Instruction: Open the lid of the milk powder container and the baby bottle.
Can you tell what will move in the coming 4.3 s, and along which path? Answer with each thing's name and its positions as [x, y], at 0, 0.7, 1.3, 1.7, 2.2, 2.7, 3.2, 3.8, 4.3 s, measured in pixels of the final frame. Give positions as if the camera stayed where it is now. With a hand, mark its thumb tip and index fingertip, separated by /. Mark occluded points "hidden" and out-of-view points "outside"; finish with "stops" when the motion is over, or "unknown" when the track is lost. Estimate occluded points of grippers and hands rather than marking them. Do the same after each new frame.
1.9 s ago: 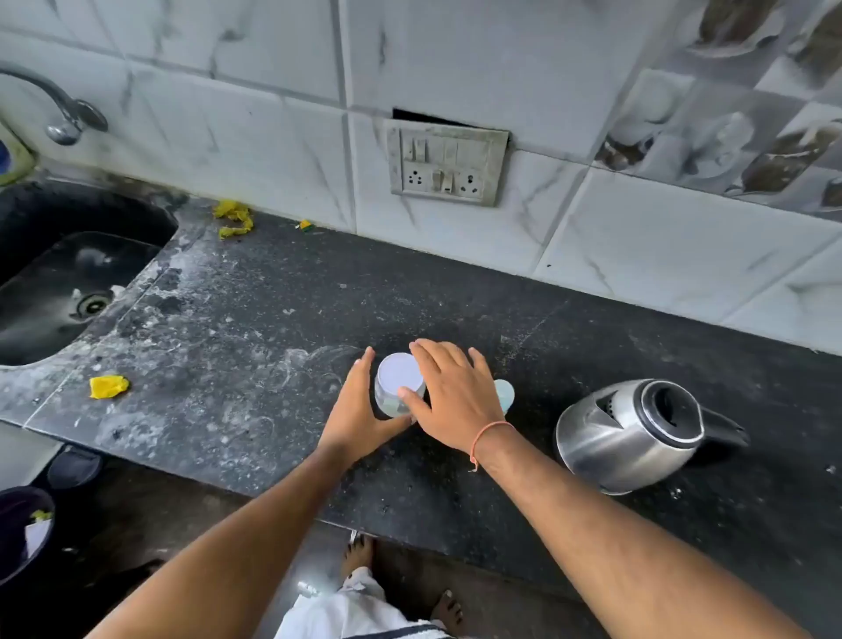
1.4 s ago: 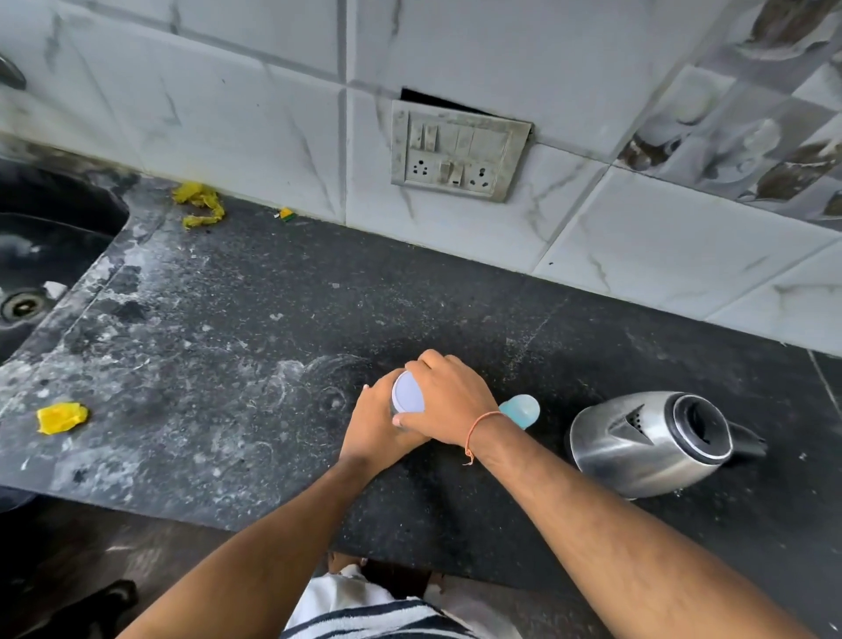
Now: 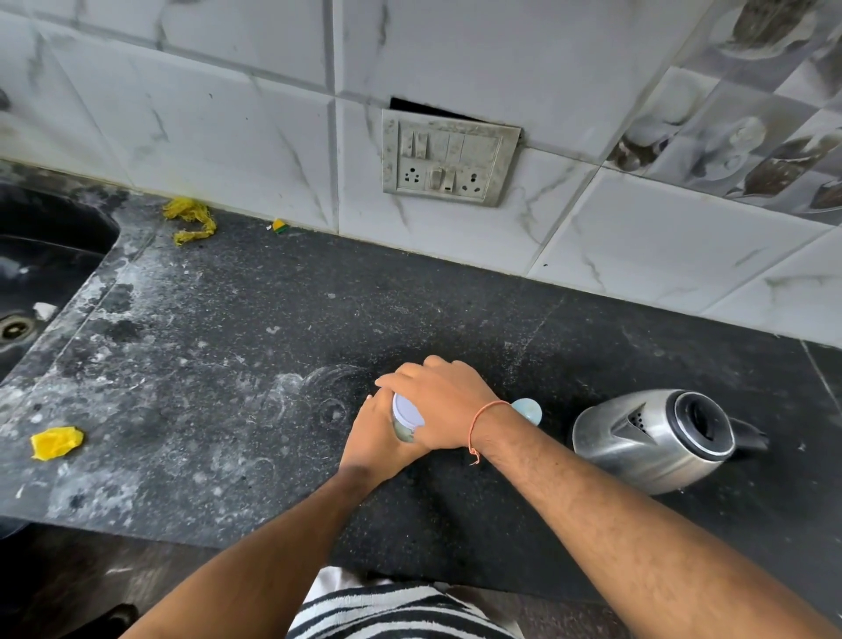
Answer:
lavender round lid: [409, 408] [413, 407] [424, 336] [362, 366] [377, 348] [407, 346] stops
clear milk powder container: [404, 428] [406, 427] [416, 412] stops
left hand: [441, 435]/[413, 389] [437, 438]/[414, 387] [441, 438]/[417, 384] [441, 436]/[416, 383] [442, 436]/[413, 385] [444, 438]/[414, 384] [443, 439]/[378, 359] [535, 454]/[497, 396] [521, 446]/[514, 419]
right hand: [404, 424]/[379, 372] [421, 427]/[393, 390] [430, 328]/[426, 338] [392, 332]/[384, 328] [395, 345]/[386, 341] [422, 352]/[420, 346] [474, 346]/[472, 335] [506, 415]/[524, 398] [508, 427]/[520, 408]

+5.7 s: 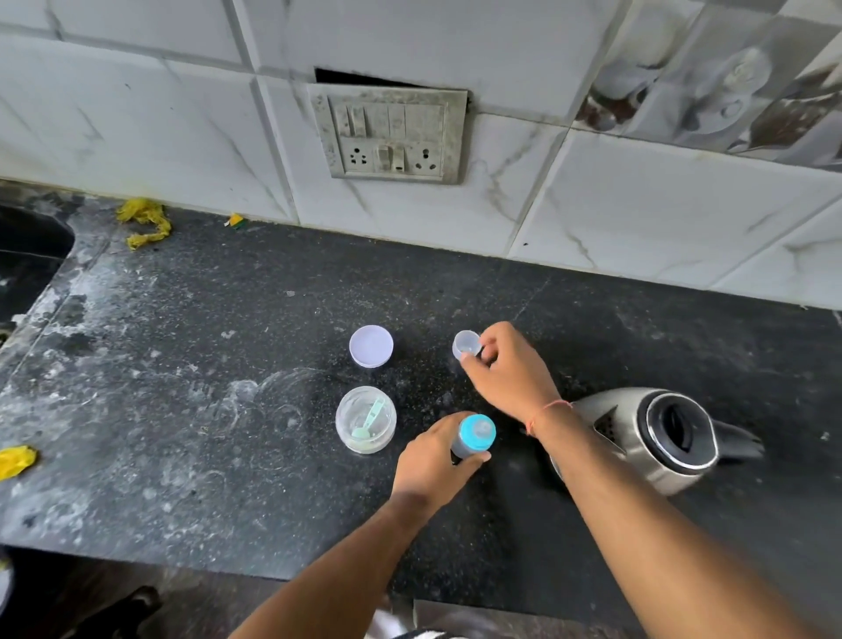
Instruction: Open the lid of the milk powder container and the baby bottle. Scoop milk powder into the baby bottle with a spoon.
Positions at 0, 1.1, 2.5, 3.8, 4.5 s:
baby bottle: [466, 444] [460, 448] [472, 439] [458, 459] [458, 459]
teal nipple ring: [478, 432] [469, 428] [488, 379] [465, 343] [463, 348]
left hand: [486, 452]/[472, 412] [483, 455]/[474, 411] [486, 454]/[475, 416] [487, 491]/[437, 413] [396, 461]/[348, 387]
right hand: [464, 355]/[480, 345] [466, 444]/[483, 406] [483, 397]/[483, 365] [459, 363]/[469, 316] [398, 390]/[392, 375]

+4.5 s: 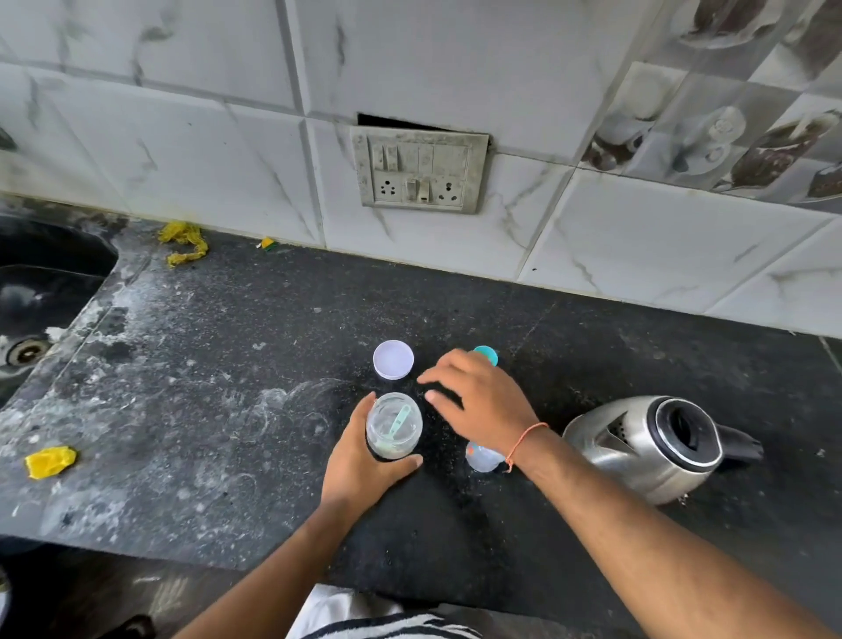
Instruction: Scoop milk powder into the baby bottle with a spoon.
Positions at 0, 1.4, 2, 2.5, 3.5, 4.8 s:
clear milk powder container: [393, 426] [383, 379] [397, 382] [405, 392] [388, 399] [403, 418]
mint green scoop: [397, 423] [383, 378] hidden hidden [407, 393] [521, 440]
left hand: [423, 462]/[378, 394] [407, 411]/[370, 344] [416, 417]/[386, 346] [414, 427]/[397, 361] [410, 431]/[381, 372] [439, 457]/[383, 398]
right hand: [429, 393]/[422, 380] [404, 387]/[397, 376] [423, 392]/[423, 384] [413, 408]/[408, 404] [438, 411]/[431, 405] [555, 460]/[552, 453]

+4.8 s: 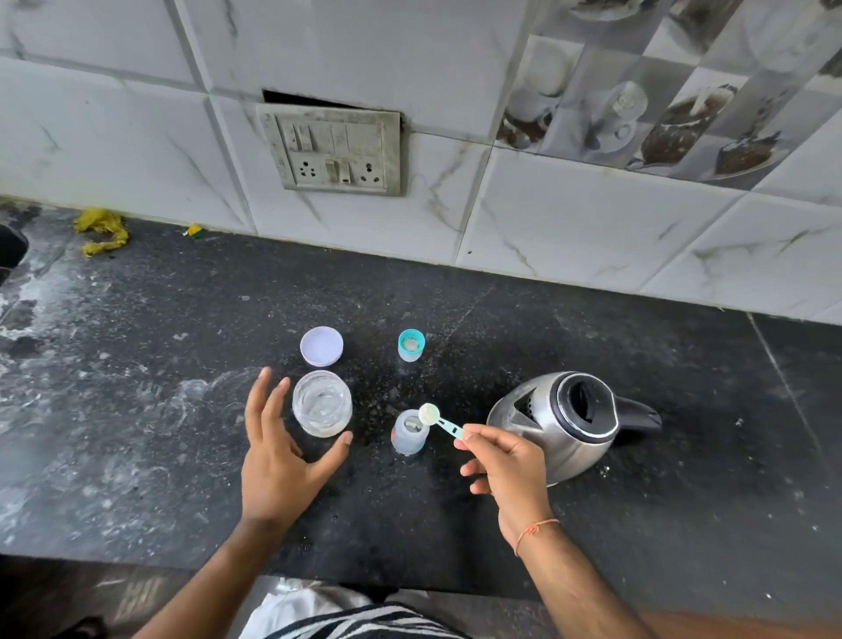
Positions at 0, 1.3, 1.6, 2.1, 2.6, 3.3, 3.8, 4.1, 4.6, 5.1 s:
baby bottle: [409, 432] [412, 421] [407, 417] [405, 418] [403, 421] [386, 424] stops
mint green scoop: [439, 420] [426, 418] [418, 413] [417, 413] [423, 415] [419, 395] [344, 389] [331, 399] [324, 401] [324, 401]
left hand: [350, 441]/[290, 383] [427, 441]/[414, 403] [424, 438]/[409, 400] [423, 439]/[408, 401] [422, 442]/[408, 404] [420, 458]/[390, 398] [329, 459]/[278, 408] [335, 430]/[302, 377] [323, 427]/[287, 380] [381, 441]/[370, 416]
right hand: [466, 438]/[463, 431] [447, 426]/[439, 424] [435, 420]/[424, 413] [438, 417]/[426, 414] [439, 418]/[431, 403] [449, 398]/[451, 387] [359, 383]/[359, 375] [327, 401]/[322, 397] [339, 399]/[338, 381] [445, 395]/[437, 376]

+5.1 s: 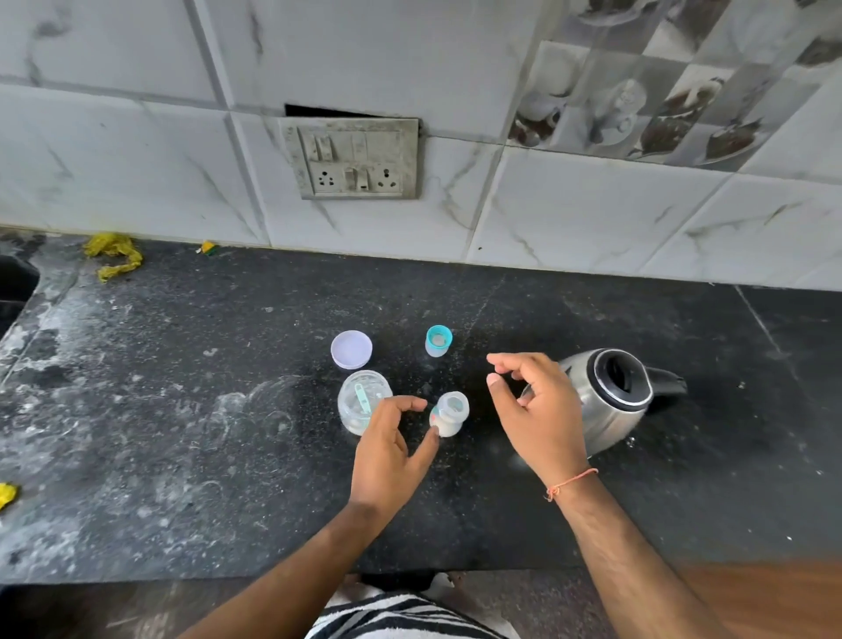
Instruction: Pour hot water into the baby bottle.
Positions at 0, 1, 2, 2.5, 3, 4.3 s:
baby bottle: [449, 414] [463, 417] [501, 404] [485, 405] [479, 408] [472, 417]
steel electric kettle: [601, 399] [601, 399] [581, 403] [575, 402] [567, 405] [565, 409]
left hand: [435, 431]/[424, 408] [463, 438]/[435, 398] [496, 425]/[486, 390] [491, 425]/[474, 387] [486, 427]/[476, 387] [486, 437]/[467, 398]
right hand: [497, 379]/[489, 363] [663, 364]/[648, 362] [692, 348]/[655, 397] [695, 333]/[633, 378] [662, 331]/[619, 373] [631, 328]/[621, 387]

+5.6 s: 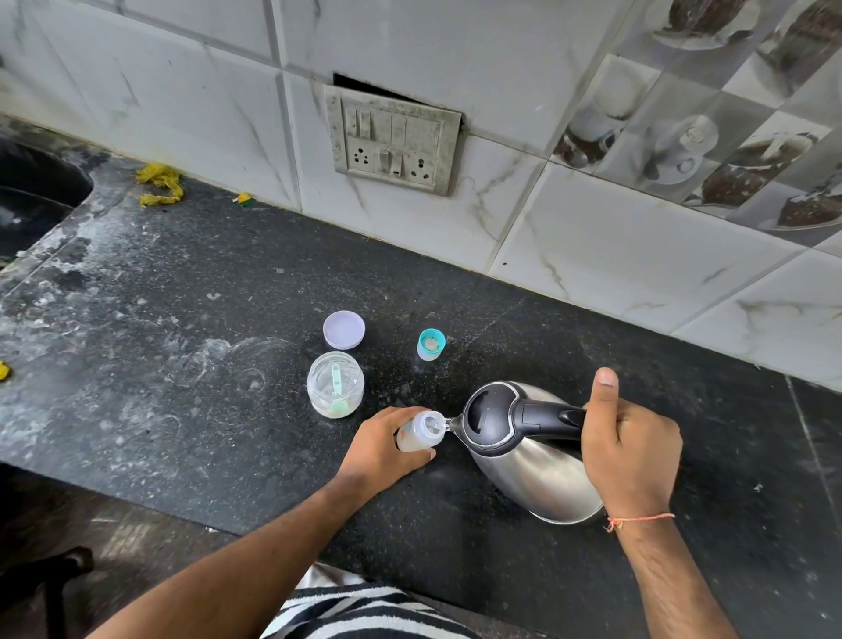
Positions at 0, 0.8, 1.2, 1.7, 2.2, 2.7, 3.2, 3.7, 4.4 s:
steel electric kettle: [525, 448] [525, 446] [525, 447] [525, 446] [523, 447] [524, 450] [530, 456] [543, 454] [555, 459]
right hand: [605, 374]/[595, 443] [601, 371]/[598, 445] [600, 373]/[596, 444] [602, 372]/[593, 439] [599, 372]/[597, 446] [610, 376]/[593, 436] [654, 404]/[604, 442] [676, 440]/[637, 464] [685, 439]/[634, 464]

